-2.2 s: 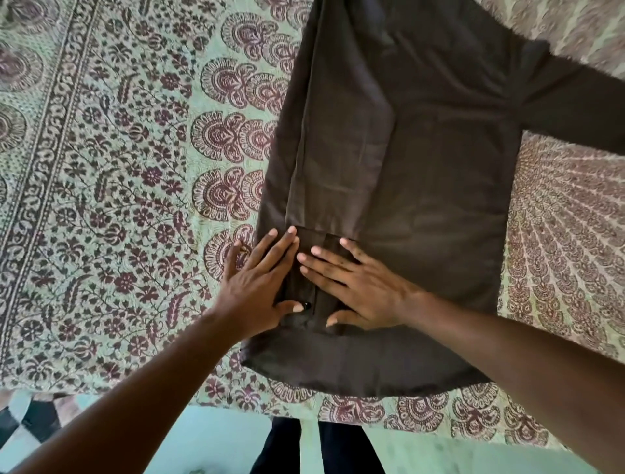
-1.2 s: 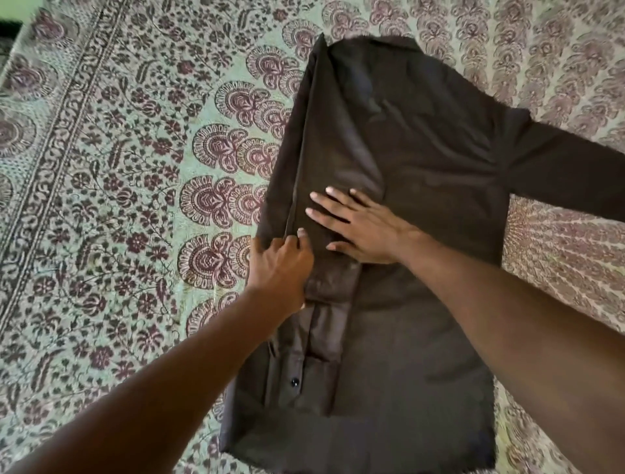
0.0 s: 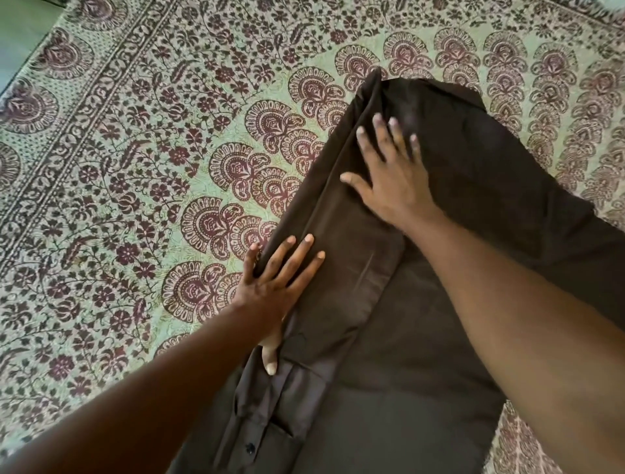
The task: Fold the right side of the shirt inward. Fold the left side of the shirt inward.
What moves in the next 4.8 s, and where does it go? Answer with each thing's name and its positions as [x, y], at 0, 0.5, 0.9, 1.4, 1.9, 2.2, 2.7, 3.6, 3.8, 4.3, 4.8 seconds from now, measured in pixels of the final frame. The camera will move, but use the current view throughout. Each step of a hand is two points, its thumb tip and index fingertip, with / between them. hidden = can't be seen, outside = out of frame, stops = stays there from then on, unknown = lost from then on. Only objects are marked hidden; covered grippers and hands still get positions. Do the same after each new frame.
dark brown long-sleeved shirt: [405, 293] [405, 293] [405, 293] [405, 293] [405, 293] [474, 257] [361, 233] [384, 274] [390, 266] [382, 259] [384, 262]
left hand: [276, 371]/[314, 245] [276, 371]/[313, 262] [296, 370]/[328, 284] [580, 391]/[589, 355] outside outside outside [256, 106]/[252, 97] [237, 68]/[231, 54] [277, 117]/[281, 75] [390, 198]/[404, 192]
right hand: [343, 174]/[362, 133] [339, 306]/[348, 254] [364, 365]/[377, 326] [600, 419]/[605, 399] outside outside [624, 354]/outside [493, 223]/[492, 217] [470, 205]/[469, 201] [409, 207]/[408, 202] [447, 264]/[473, 256]

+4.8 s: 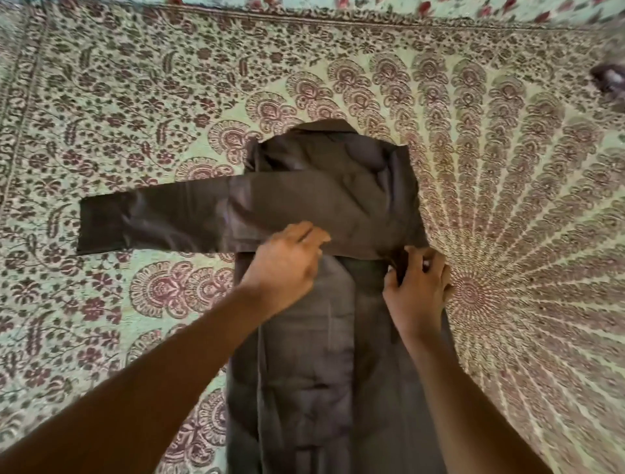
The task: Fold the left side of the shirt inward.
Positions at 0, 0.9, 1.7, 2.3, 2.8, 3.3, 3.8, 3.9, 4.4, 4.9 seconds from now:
dark brown long-sleeved shirt: [342, 298] [319, 316] [340, 343] stops
left hand: [315, 253]/[325, 240] [423, 276]/[415, 248] [429, 442]/[441, 427] outside/[432, 431] outside/[419, 444] outside/[412, 446] outside/[425, 447] outside/[424, 449] [452, 407]/[427, 336] [442, 336]/[429, 306]
right hand: [392, 273]/[407, 255] [427, 386]/[439, 335] outside/[445, 432] outside/[483, 459] outside outside [434, 401]/[416, 353] [439, 392]/[421, 344] [444, 324]/[424, 291] [442, 293]/[418, 263]

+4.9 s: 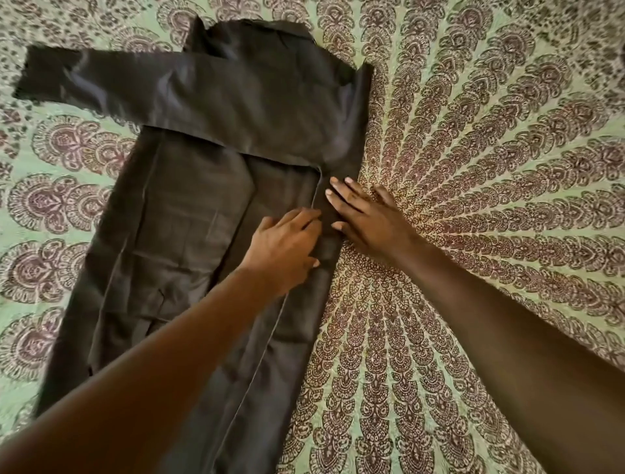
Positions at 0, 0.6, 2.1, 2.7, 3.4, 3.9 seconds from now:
dark brown long-sleeved shirt: [220, 249] [220, 249] [232, 222] [232, 232] stops
left hand: [322, 261]/[321, 231] [312, 124]/[321, 97] [373, 86]/[380, 80] [353, 86]/[359, 76] [335, 170]/[329, 105] [330, 188]/[321, 108]
right hand: [337, 220]/[332, 191] [337, 185]/[343, 154] [338, 186]/[342, 157] [341, 185]/[341, 161] [353, 92]/[363, 71] [354, 154]/[358, 122]

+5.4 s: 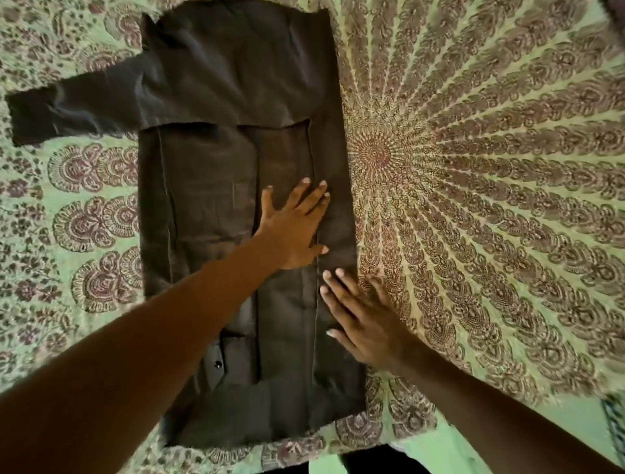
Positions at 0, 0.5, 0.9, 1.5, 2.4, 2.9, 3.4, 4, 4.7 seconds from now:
dark brown long-sleeved shirt: [249, 210] [249, 210] [249, 210] [249, 210] [282, 204] [263, 199] [255, 217] [254, 221] [257, 216]
left hand: [328, 246]/[326, 191] [324, 299]/[325, 250] [325, 321]/[326, 262] [189, 246]/[190, 223] [27, 112]/[9, 116] [179, 85]/[171, 61] [291, 252]/[296, 243] [298, 347]/[310, 344] [288, 355]/[291, 354]
right hand: [331, 324]/[329, 283] [337, 401]/[325, 358] [332, 402]/[319, 364] [255, 272]/[255, 269] [107, 124]/[126, 117] [284, 64]/[239, 83] [325, 231]/[317, 224] [320, 309]/[334, 295] [310, 303]/[325, 303]

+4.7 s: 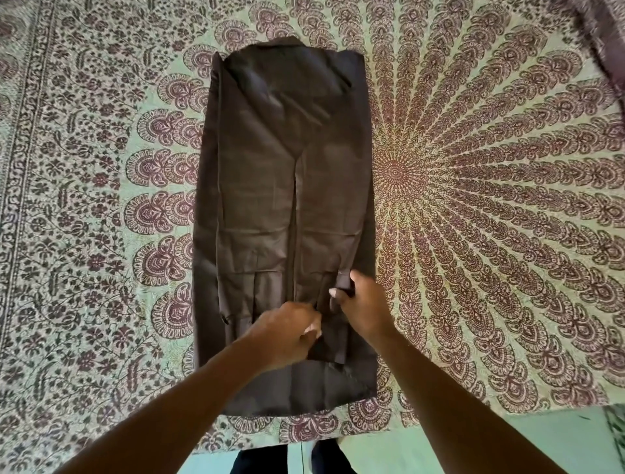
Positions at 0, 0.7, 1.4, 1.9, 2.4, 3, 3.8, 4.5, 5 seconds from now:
dark brown long-sleeved shirt: [288, 220] [291, 225] [283, 210] [283, 198] [285, 203] [281, 202] [280, 196] [283, 206] [283, 206]
left hand: [313, 332]/[315, 333] [316, 259]/[308, 248] [327, 143]/[315, 130] [316, 139]/[314, 137] [314, 143]/[314, 139] [314, 143]/[315, 138] [314, 141]/[313, 126] [325, 179]/[308, 150] [324, 179]/[307, 150]
right hand: [333, 293]/[347, 293] [350, 242]/[368, 226] [359, 146]/[360, 146] [348, 61]/[357, 70] [360, 66]/[360, 74] [360, 67]/[374, 66] [351, 89]/[362, 67] [334, 106]/[326, 83] [337, 122]/[331, 97]

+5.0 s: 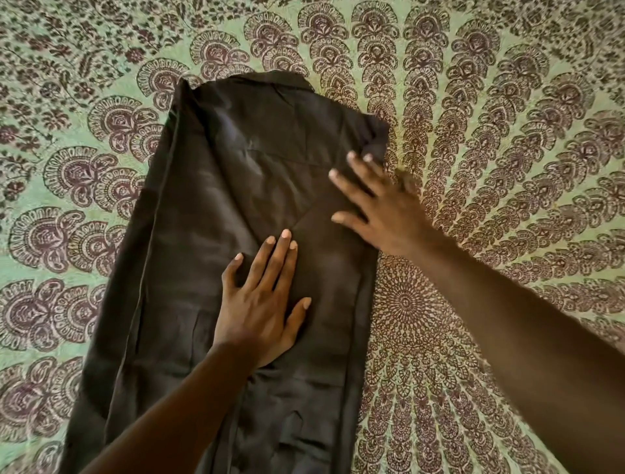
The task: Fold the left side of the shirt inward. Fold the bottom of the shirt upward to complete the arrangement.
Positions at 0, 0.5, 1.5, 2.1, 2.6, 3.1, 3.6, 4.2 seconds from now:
dark brown long-sleeved shirt: [239, 283] [239, 283] [239, 283] [239, 283] [239, 283] [239, 283] [257, 300] [264, 255]
left hand: [302, 297]/[286, 247] [303, 297]/[286, 247] outside/[283, 351] outside/[268, 403] outside outside [62, 467]/outside [152, 282]/[145, 282]
right hand: [335, 214]/[335, 172] [319, 291]/[325, 252] outside/[278, 442] outside/[267, 459] outside outside outside [314, 289]/[316, 291]

